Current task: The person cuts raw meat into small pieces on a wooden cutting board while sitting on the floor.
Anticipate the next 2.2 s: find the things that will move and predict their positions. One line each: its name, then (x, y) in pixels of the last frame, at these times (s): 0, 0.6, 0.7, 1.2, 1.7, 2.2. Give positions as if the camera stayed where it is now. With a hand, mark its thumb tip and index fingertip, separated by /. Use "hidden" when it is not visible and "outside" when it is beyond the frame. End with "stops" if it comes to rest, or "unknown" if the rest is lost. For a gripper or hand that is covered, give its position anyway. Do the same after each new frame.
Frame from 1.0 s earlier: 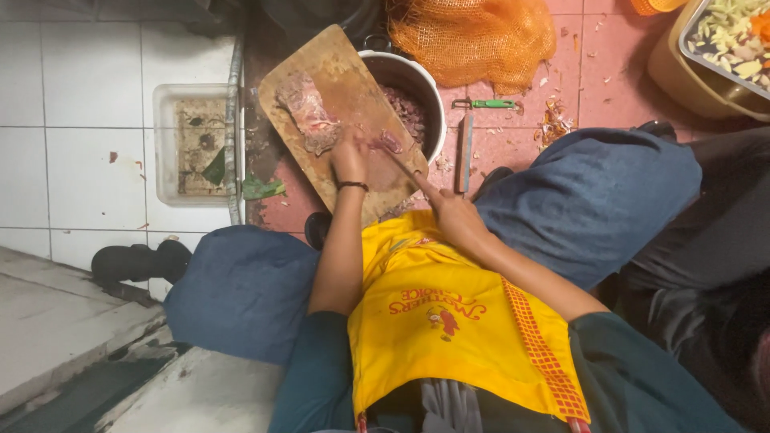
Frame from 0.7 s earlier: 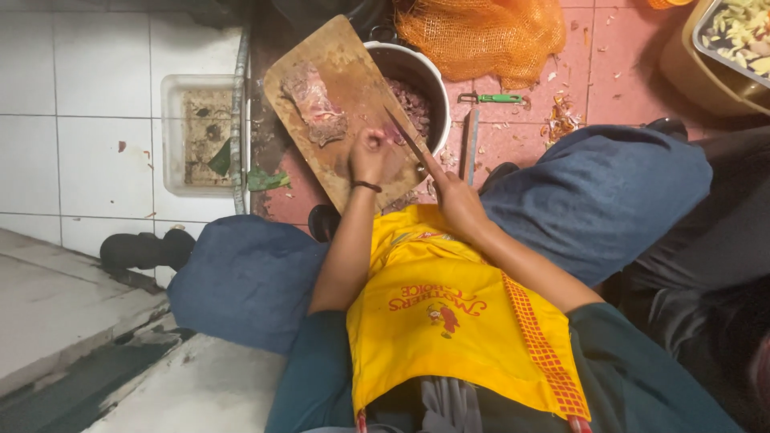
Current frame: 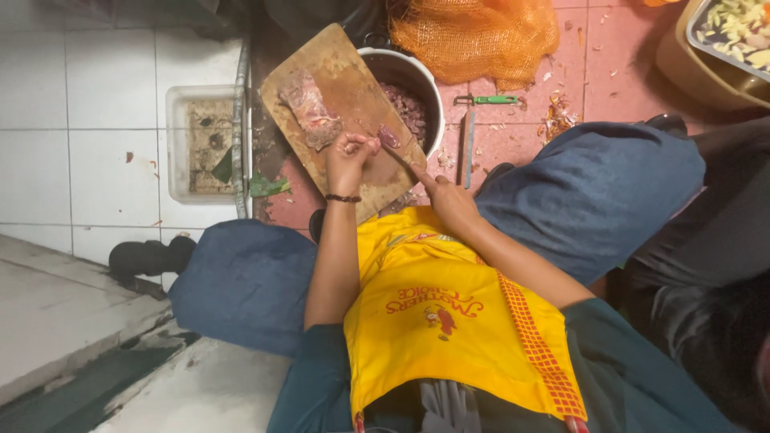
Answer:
kitchen knife: (409, 167) (407, 162) (407, 161) (394, 163) (390, 159) (407, 173)
right hand: (430, 195)/(416, 163) (438, 202)/(417, 166) (439, 198)/(420, 161) (426, 203)/(409, 167) (418, 192)/(403, 163) (443, 213)/(426, 179)

